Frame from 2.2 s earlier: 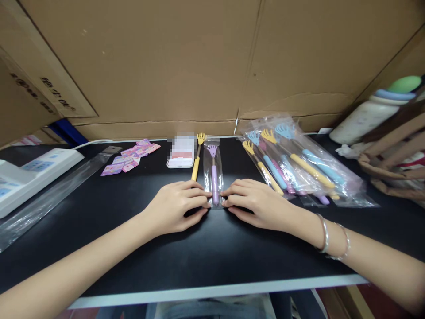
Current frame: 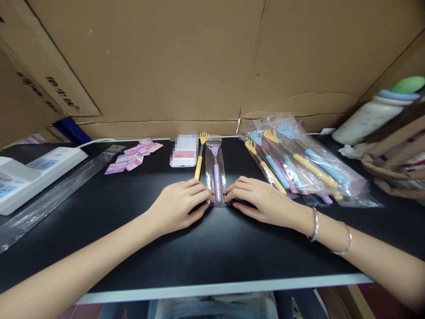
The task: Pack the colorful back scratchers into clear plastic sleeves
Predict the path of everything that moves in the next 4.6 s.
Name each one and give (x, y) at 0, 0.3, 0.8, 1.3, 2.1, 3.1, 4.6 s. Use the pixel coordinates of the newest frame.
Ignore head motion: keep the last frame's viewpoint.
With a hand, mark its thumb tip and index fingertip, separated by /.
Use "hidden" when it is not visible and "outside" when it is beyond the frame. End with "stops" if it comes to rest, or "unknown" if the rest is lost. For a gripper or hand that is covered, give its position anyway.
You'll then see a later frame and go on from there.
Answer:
left hand: (208, 203)/(211, 202) (210, 204)/(217, 197) (211, 211)/(216, 200) (209, 208)/(213, 201) (206, 210)/(215, 183) (216, 210)/(210, 208) (215, 206)/(211, 206)
right hand: (235, 203)/(227, 204) (234, 202)/(222, 200) (232, 211)/(219, 211) (236, 206)/(220, 202) (233, 209)/(220, 192) (229, 203)/(236, 206) (236, 203)/(232, 205)

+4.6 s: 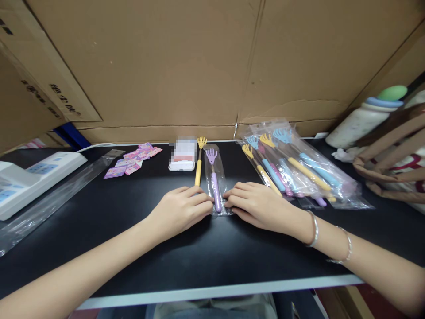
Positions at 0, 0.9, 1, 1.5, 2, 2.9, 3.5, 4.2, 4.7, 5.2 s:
purple back scratcher in clear sleeve: (214, 179) (215, 180) (216, 180) (217, 179) (217, 179) (218, 178) (218, 179) (218, 180) (217, 180) (223, 181)
left hand: (212, 209)/(209, 209) (207, 210)/(213, 208) (207, 210)/(216, 207) (206, 207)/(216, 200) (204, 209)/(215, 204) (203, 206)/(214, 203) (203, 205)/(214, 204) (204, 206)/(215, 204) (203, 206)/(216, 204) (204, 207)/(215, 208)
right hand: (233, 206)/(229, 208) (233, 219)/(226, 206) (233, 219)/(225, 205) (234, 216)/(220, 198) (234, 221)/(218, 198) (235, 216)/(221, 200) (235, 215)/(222, 200) (235, 214)/(222, 200) (237, 215)/(223, 201) (234, 209)/(239, 207)

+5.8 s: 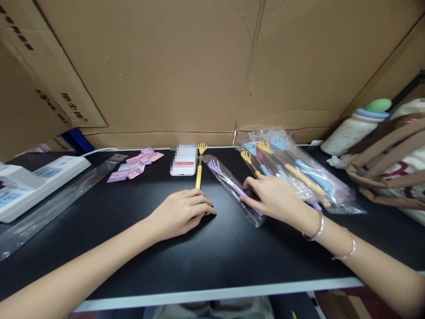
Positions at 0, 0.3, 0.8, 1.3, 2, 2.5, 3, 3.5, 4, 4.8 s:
purple back scratcher in clear sleeve: (231, 184) (230, 185) (236, 187) (230, 187) (310, 142) (308, 161) stops
yellow back scratcher: (200, 167) (200, 167) (200, 167) (200, 167) (200, 167) (200, 167) (199, 167) (200, 167) (211, 180) (220, 191)
left hand: (205, 212)/(214, 214) (205, 211)/(214, 213) (203, 210)/(212, 214) (205, 211)/(213, 214) (203, 211)/(212, 214) (204, 211)/(213, 214) (198, 199)/(204, 191) (199, 201)/(207, 195) (207, 221)/(222, 219) (211, 244)/(229, 238)
right hand: (242, 194)/(248, 189) (248, 193)/(249, 192) (249, 194)/(253, 192) (248, 197)/(247, 194) (319, 151)/(325, 148) (306, 161)/(316, 161) (263, 170)/(257, 171) (243, 191)/(239, 193) (241, 192)/(236, 195) (240, 195)/(228, 190)

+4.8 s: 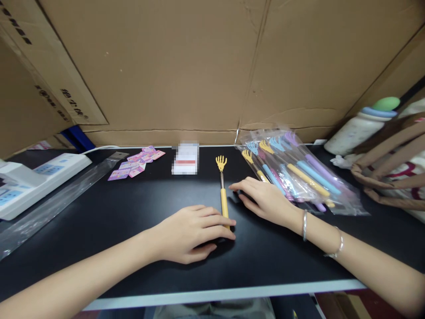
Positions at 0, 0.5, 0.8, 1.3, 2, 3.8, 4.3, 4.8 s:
yellow back scratcher: (223, 191) (225, 191) (226, 190) (230, 187) (230, 187) (244, 183) stops
empty clear plastic sleeve: (65, 198) (65, 198) (65, 198) (65, 198) (65, 198) (65, 198) (69, 199) (107, 170)
left hand: (214, 244)/(232, 239) (213, 239)/(228, 242) (211, 234)/(223, 243) (212, 234)/(222, 241) (212, 232)/(222, 239) unknown
right hand: (243, 195)/(231, 190) (236, 209)/(223, 204) (237, 210)/(224, 202) (239, 207)/(227, 200) (239, 207)/(228, 198) (252, 201)/(243, 194) stops

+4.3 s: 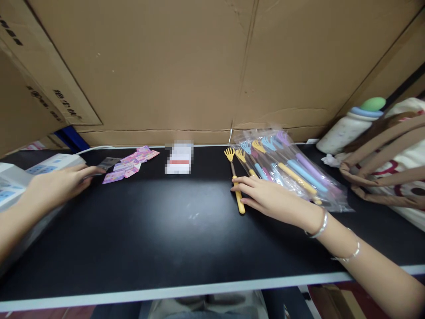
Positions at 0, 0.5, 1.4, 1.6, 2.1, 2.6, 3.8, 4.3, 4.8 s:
empty clear plastic sleeve: (58, 197) (85, 167) (174, 232) (173, 231) (175, 231) (195, 200) (206, 193) (205, 198) (203, 191)
left hand: (95, 175)/(103, 173) (102, 146)/(107, 135) (211, 220)/(225, 217) (211, 220)/(226, 215) (212, 233)/(227, 216) (206, 208)/(213, 197) (207, 220)/(217, 201) (207, 217)/(214, 200) (205, 213)/(213, 196)
right hand: (241, 198)/(234, 192) (241, 197)/(234, 192) (242, 193)/(233, 191) (237, 194)/(226, 189) (233, 192)/(227, 195) (255, 159)/(252, 160) (220, 155)/(215, 152) (221, 199)/(208, 195) (214, 240)/(209, 228)

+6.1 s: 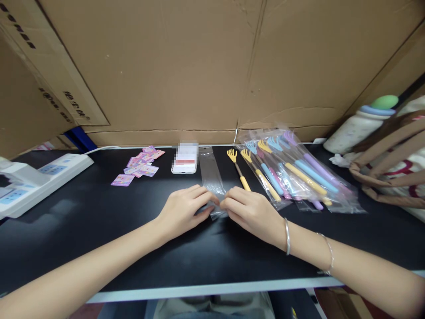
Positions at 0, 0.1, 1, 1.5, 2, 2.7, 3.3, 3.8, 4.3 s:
empty clear plastic sleeve: (212, 181) (212, 181) (215, 181) (219, 178) (217, 180) (216, 179) (218, 178) (217, 181) (216, 189)
right hand: (229, 203)/(225, 211) (227, 203)/(225, 211) (226, 203)/(223, 213) (223, 207)/(225, 215) (222, 209)/(225, 216) (223, 211)/(226, 218) (223, 214)/(226, 220) (223, 214)/(224, 219) (222, 208)/(227, 214)

